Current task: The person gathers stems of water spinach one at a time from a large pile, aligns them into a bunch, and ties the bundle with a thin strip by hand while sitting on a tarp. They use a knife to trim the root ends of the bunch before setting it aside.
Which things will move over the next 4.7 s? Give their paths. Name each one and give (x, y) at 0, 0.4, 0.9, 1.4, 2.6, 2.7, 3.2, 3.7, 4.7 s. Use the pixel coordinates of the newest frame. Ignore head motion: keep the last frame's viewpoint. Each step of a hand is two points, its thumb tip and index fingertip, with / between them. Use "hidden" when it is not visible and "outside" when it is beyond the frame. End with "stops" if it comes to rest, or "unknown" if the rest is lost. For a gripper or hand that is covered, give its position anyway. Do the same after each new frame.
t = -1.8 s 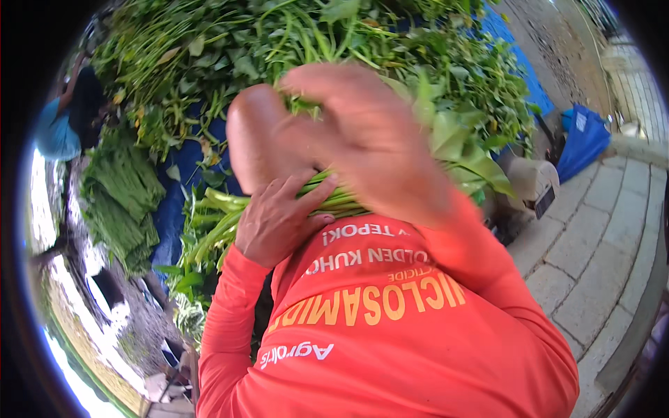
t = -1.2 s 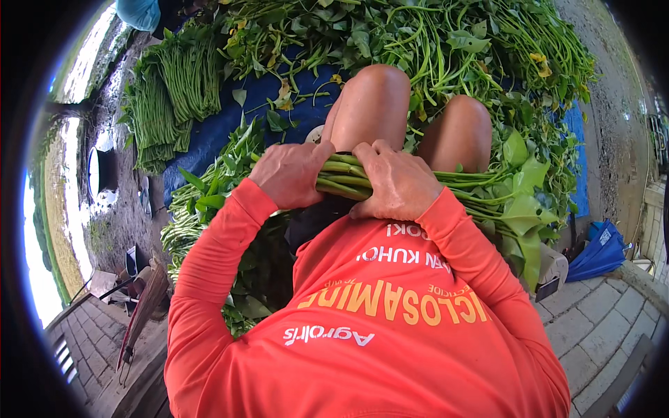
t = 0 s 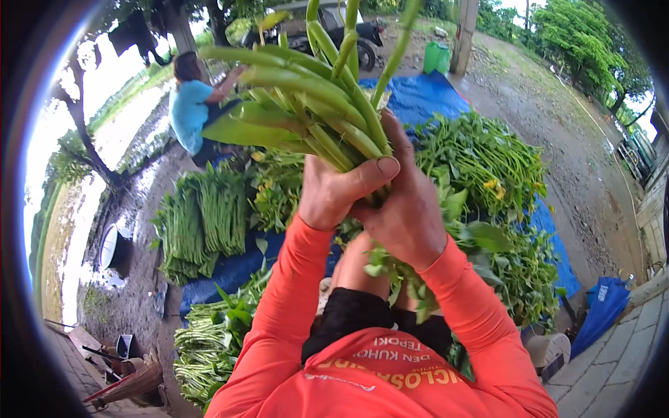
bunch of water spinach stems: (361, 167) (393, 308) (404, 318) (413, 312) (409, 308) (408, 309) (393, 292) (392, 291) (402, 289)
left hand: (384, 161)/(374, 126) (410, 317)/(408, 283) (416, 330)/(408, 297) (417, 332)/(413, 295) (412, 322)/(407, 300) (412, 323)/(408, 300) (406, 300)/(412, 284) (409, 292)/(411, 275) (415, 287)/(420, 279)
right hand: (349, 198)/(385, 118) (411, 337)/(410, 310) (456, 299)/(455, 292) (454, 286)/(450, 281) (454, 311)/(462, 298) (449, 308)/(458, 296) (458, 302)/(455, 302) (431, 279)/(431, 270) (432, 251)/(439, 227)

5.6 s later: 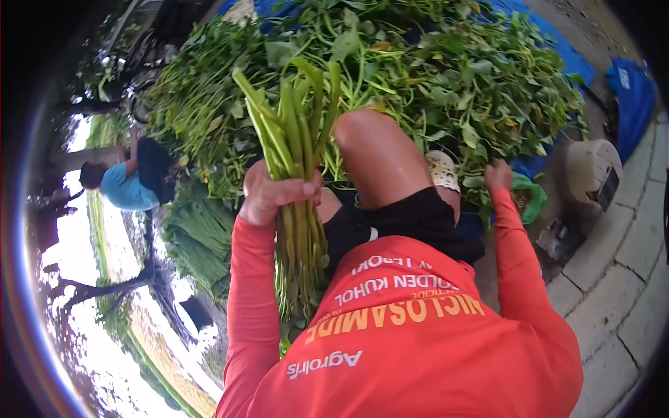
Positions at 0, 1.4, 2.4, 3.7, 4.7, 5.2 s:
bunch of water spinach stems: (297, 204) (376, 190) (299, 216) (298, 215) (257, 233) (242, 252)
curved sickle knife with dark handle: (491, 162) (454, 158) (486, 142) (477, 188) stops
left hand: (308, 187)/(309, 166) (402, 182)/(403, 156) (320, 204)/(332, 170) (322, 180)/(319, 161) (262, 211)/(267, 183) (228, 212)/(243, 197)
right hand: (478, 162)/(487, 151) (495, 202)/(489, 186) (490, 159)/(495, 152) (273, 138)/(276, 102) (188, 165)/(213, 84) (213, 170)/(203, 163)

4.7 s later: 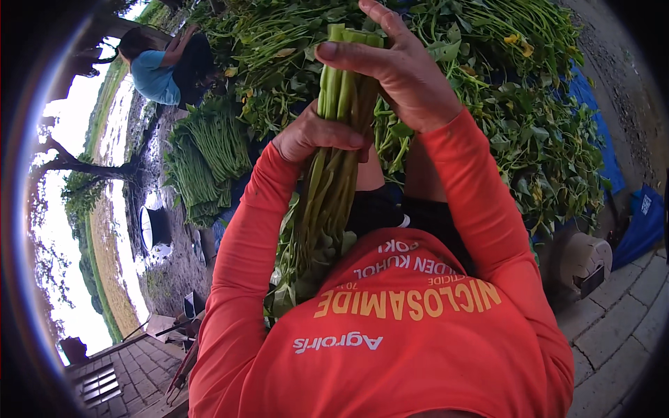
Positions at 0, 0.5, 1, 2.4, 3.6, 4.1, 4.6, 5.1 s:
bunch of water spinach stems: (334, 157) (296, 168) (318, 168) (219, 238) (275, 63) (293, 94) (298, 99) (296, 86)
left hand: (359, 138)/(371, 118) (305, 120)/(325, 116) (328, 106)/(359, 111) (159, 221)/(160, 209) (328, 60)/(343, 1) (319, 83)/(349, 29) (300, 97)/(361, 26) (287, 49)/(335, 9)
right hand: (330, 43)/(374, 2) (337, 68)/(330, 56) (334, 80)/(330, 67) (430, 60)/(429, 58) unknown

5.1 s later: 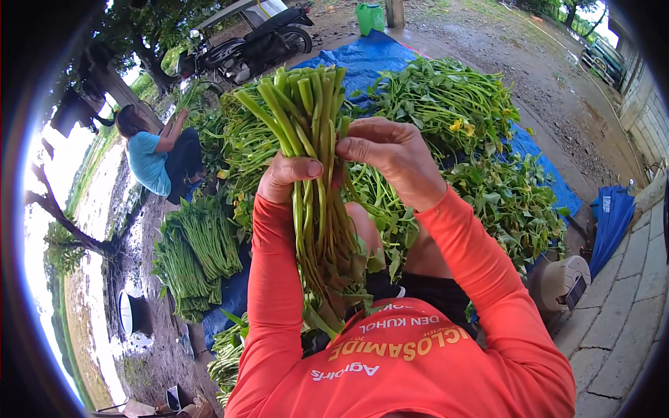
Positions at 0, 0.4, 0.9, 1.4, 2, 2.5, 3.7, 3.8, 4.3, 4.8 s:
bunch of water spinach stems: (317, 193) (286, 188) (316, 181) (307, 184) (295, 192) (315, 187) (388, 281) (386, 280) (384, 286) (390, 282)
left hand: (315, 167)/(337, 137) (267, 137)/(286, 116) (290, 120)/(316, 96) (276, 123)/(289, 107) (250, 138)/(276, 113) (287, 140)/(318, 114) (412, 283)/(416, 271) (412, 284)/(417, 270) (413, 289)/(420, 274) (406, 288)/(419, 275)
right hand: (345, 146)/(338, 135) (437, 91)/(421, 77) (305, 105)/(301, 92) (317, 133)/(328, 111) (368, 153)/(348, 122) (337, 183)/(323, 152) (425, 234)/(419, 220) (417, 240)/(416, 221) (430, 257)/(431, 248) (418, 259)/(410, 248)

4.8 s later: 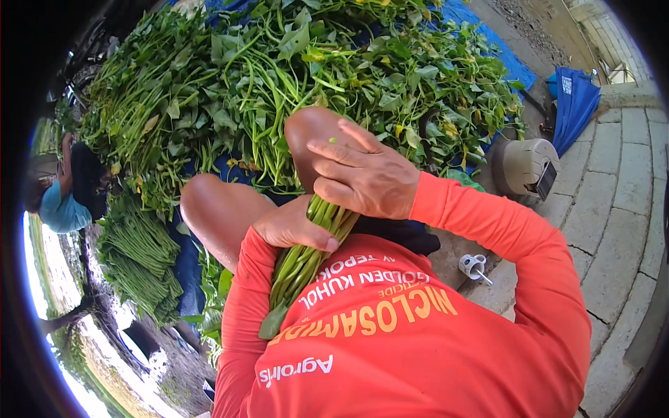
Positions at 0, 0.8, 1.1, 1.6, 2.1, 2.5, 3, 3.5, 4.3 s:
bunch of water spinach stems: (314, 235) (247, 250) (250, 249) (259, 237) (274, 217) (258, 221) stops
left hand: (337, 238)/(351, 205) (266, 220)/(265, 176) (254, 217)/(259, 180) (267, 199)/(274, 176) (303, 187)/(297, 158) (262, 184)/(269, 162) (264, 177)/(280, 166) (261, 186)/(272, 166) (271, 199)/(278, 174)
right hand: (342, 191)/(326, 180) (315, 166)/(308, 137) (329, 165)/(329, 148) (255, 166)/(264, 163) (275, 141)/(298, 105) (343, 95)/(346, 93) (297, 168)/(294, 177) (288, 166)/(303, 171) (285, 170)/(285, 154)

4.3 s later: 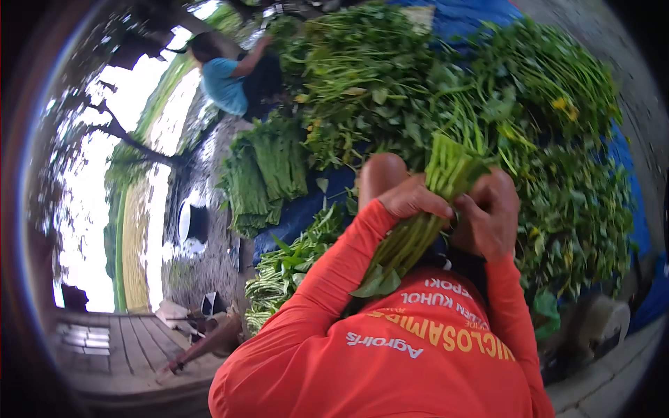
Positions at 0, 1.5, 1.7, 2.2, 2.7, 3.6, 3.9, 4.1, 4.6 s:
bunch of water spinach stems: (423, 219) (275, 235) (270, 278) (429, 248) (456, 248) (452, 248) (461, 254) (467, 252) (466, 250)
left hand: (445, 211)/(457, 200) (291, 217)/(289, 182) (297, 266)/(301, 215) (446, 252)/(452, 239) (472, 253)/(475, 237) (476, 258)/(493, 231) (481, 264)/(500, 235) (480, 271)/(502, 237) (485, 247)/(494, 216)
right hand: (463, 202)/(468, 191) (565, 162)/(565, 157) (551, 211)/(550, 209) (509, 292)/(510, 288) (536, 320)/(534, 321) (547, 325)/(547, 325) (560, 319)/(563, 317) (513, 277)/(516, 258) (472, 235)/(489, 205)

